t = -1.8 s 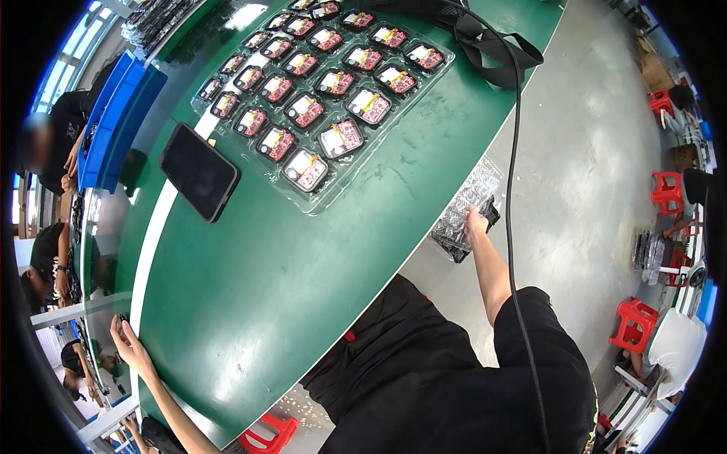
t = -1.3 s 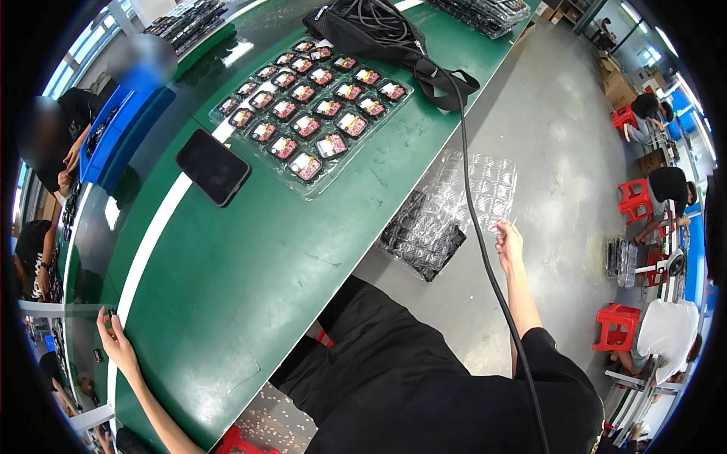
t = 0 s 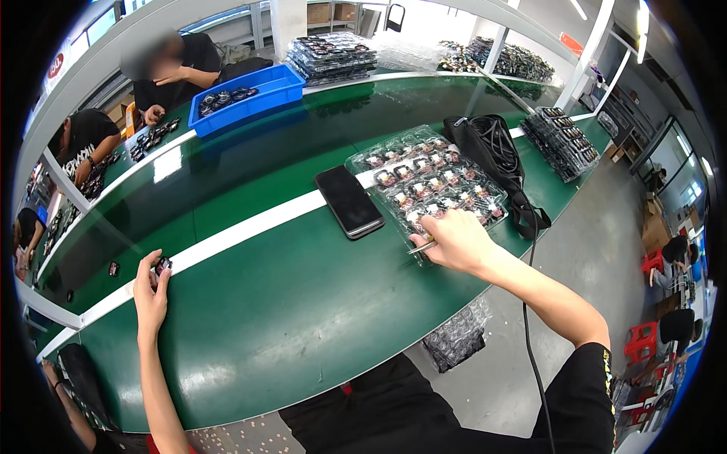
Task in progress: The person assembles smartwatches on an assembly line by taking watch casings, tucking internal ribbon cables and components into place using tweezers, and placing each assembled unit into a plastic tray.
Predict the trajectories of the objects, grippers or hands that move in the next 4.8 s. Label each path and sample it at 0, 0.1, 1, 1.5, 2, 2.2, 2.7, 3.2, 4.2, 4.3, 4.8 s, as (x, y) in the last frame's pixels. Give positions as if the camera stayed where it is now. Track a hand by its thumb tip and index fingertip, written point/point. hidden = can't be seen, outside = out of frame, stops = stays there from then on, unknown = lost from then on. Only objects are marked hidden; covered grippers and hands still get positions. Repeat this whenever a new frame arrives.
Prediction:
metal tweezers: (423, 247) (421, 243) (417, 231) (424, 242) (432, 255) (389, 196) (357, 201) (347, 199) (407, 214) (404, 215) (342, 247)
black smartwatch casing: (161, 266) (163, 264) (163, 267) (166, 267) (165, 270) (167, 265) (168, 268) (167, 269) (168, 268) (168, 270) (204, 279)
left hand: (166, 272)/(158, 252) (166, 271)/(159, 251) (168, 272)/(161, 253) (171, 274)/(165, 254) (170, 277)/(161, 256) (173, 273)/(165, 251) (174, 277)/(165, 254) (173, 275)/(165, 254) (174, 276)/(166, 255) (175, 275)/(166, 255) (213, 289)/(203, 261)
right hand: (418, 239)/(428, 230) (414, 238)/(427, 230) (404, 233)/(435, 238) (580, 262)/(582, 285) (409, 253)/(427, 242) (385, 207)/(389, 191) (335, 216)/(379, 201) (324, 212)/(366, 195) (399, 215)/(400, 199) (397, 214)/(400, 199) (324, 256)/(331, 243)

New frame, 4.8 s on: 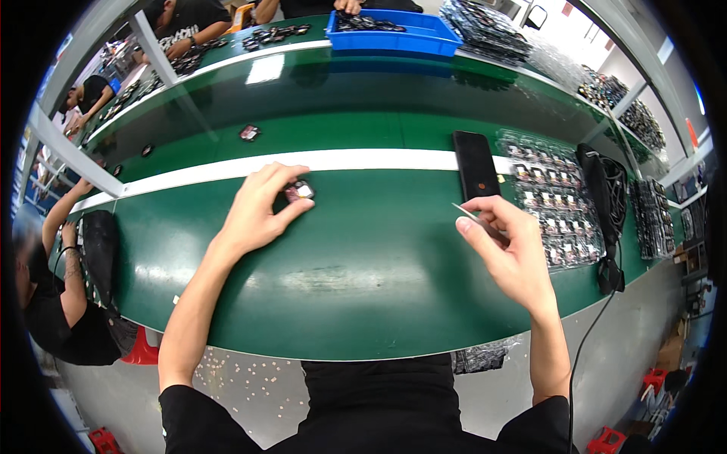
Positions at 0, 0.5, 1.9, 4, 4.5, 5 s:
metal tweezers: (479, 222) (374, 216) (376, 231) (367, 232) stops
black smartwatch casing: (299, 192) (316, 209) (335, 231) stops
left hand: (304, 205)/(306, 172) (309, 238)/(319, 191) (323, 251)/(335, 217) (317, 254)/(335, 221) stops
right hand: (461, 224)/(468, 214) (370, 225)/(367, 215) (370, 233)/(367, 230) (365, 234)/(360, 229) stops

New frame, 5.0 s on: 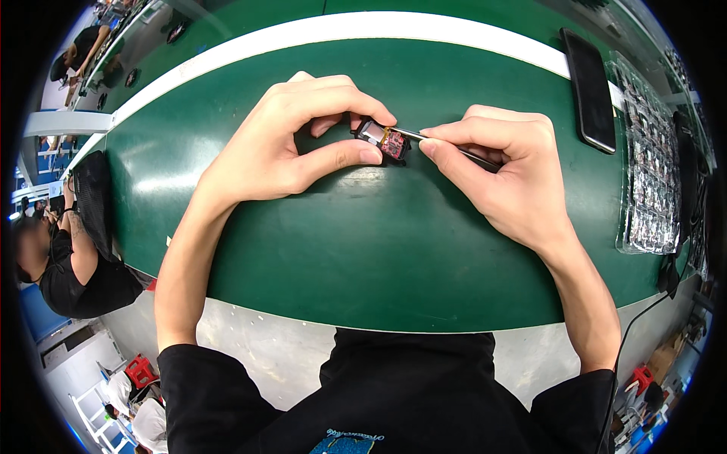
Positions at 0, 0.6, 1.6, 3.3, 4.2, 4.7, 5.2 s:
metal tweezers: (443, 144) (446, 150) (404, 131) (526, 117) (494, 124) (499, 163) (496, 161)
black smartwatch casing: (383, 141) (384, 142) (399, 151) hidden hidden hidden hidden
black smartwatch casing: (176, 31) (176, 31) (176, 31) outside (457, 149) stops
left hand: (361, 164)/(386, 125) (363, 168)/(386, 125) (347, 173)/(391, 101) (482, 21)/outside (421, 178)/(440, 123) (430, 190)/(450, 136) (425, 184)/(449, 129)
right hand: (439, 146)/(432, 140) (441, 148)/(435, 142) (408, 177)/(420, 133) (505, 116)/(509, 110) (493, 138)/(482, 124) (493, 164)/(489, 154) (489, 165)/(484, 152)

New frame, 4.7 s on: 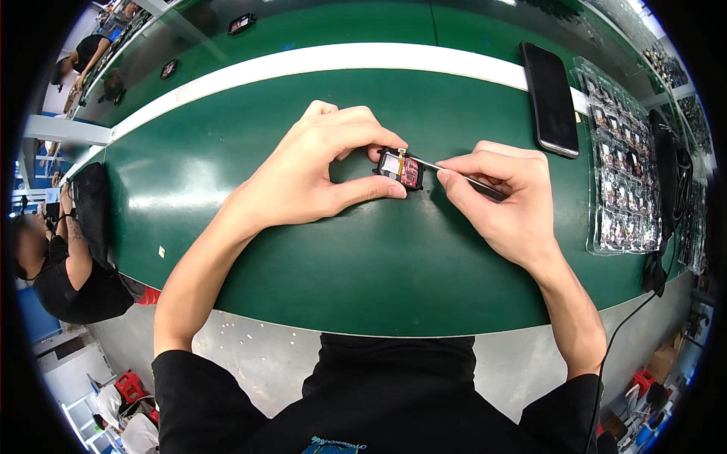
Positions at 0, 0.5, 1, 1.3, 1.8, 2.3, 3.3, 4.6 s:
metal tweezers: (454, 176) (451, 174) (455, 175) (451, 175) (451, 174) (448, 179) (463, 152) (643, 122)
black smartwatch casing: (400, 169) (403, 168) (398, 163) (396, 165) (395, 170) (394, 176) (399, 170) (644, 125)
black smartwatch casing: (241, 24) (241, 24) (241, 24) (241, 24) (241, 24) (241, 24) (241, 24) (343, 8)
left hand: (391, 204)/(406, 153) (386, 199)/(405, 147) (386, 192)/(396, 149) (383, 195)/(398, 148) (375, 196)/(399, 152) (379, 199)/(399, 161) (390, 203)/(407, 155) (360, 15)/outside
right hand: (448, 176)/(445, 168) (444, 178)/(439, 167) (445, 181)/(441, 159) (442, 176)/(437, 158) (445, 177)/(439, 163) (444, 181)/(438, 169) (452, 160)/(450, 143) (636, 119)/(644, 128)

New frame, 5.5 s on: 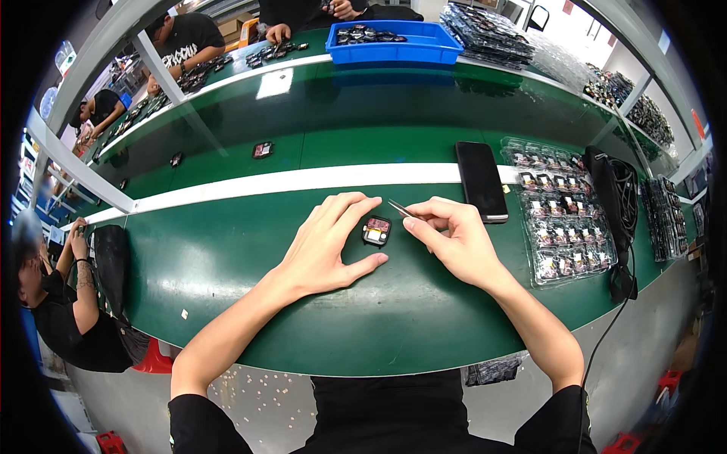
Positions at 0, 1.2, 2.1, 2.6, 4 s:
metal tweezers: (411, 216) (416, 251) (409, 250) (416, 257) (413, 259)
black smartwatch casing: (376, 232) (376, 245) (374, 247) (372, 253) (373, 255)
left hand: (380, 264)/(379, 203) (374, 273)/(384, 235) (372, 274)/(382, 238) (365, 278)/(383, 244) (364, 278)/(376, 251)
right hand: (409, 225)/(404, 215) (414, 253)/(406, 243) (412, 255)/(404, 242) (412, 256)/(406, 250) (412, 260)/(406, 254)

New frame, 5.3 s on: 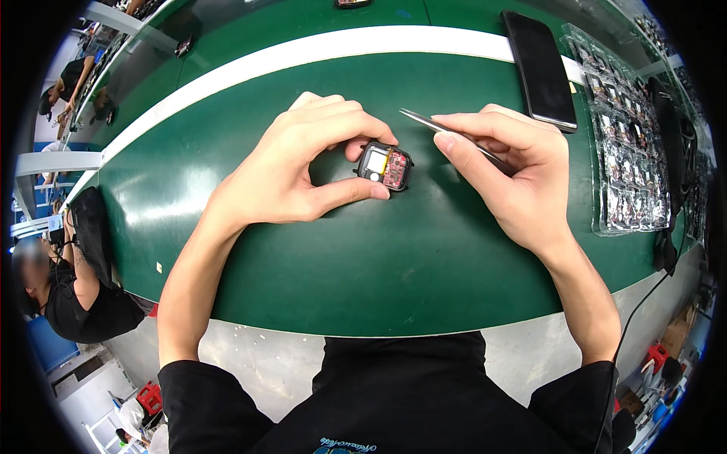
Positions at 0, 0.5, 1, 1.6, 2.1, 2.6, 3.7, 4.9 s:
metal tweezers: (452, 136) (449, 145) (416, 148) hidden hidden hidden (446, 163) (441, 164)
black smartwatch casing: (384, 166) (390, 164) (408, 171) (686, 104) hidden hidden hidden hidden
black smartwatch casing: (352, 2) (352, 2) (352, 2) outside (401, 49) (357, 127) (374, 159) (370, 154)
left hand: (372, 199)/(389, 148) (367, 196)/(397, 130) (349, 181)/(389, 124) (413, 13)/outside (408, 71)/(411, 44) (396, 147)/(383, 95) (372, 191)/(386, 137) (367, 185)/(380, 131)
right hand: (446, 144)/(438, 124) (424, 165)/(430, 135) (412, 197)/(426, 150) unknown

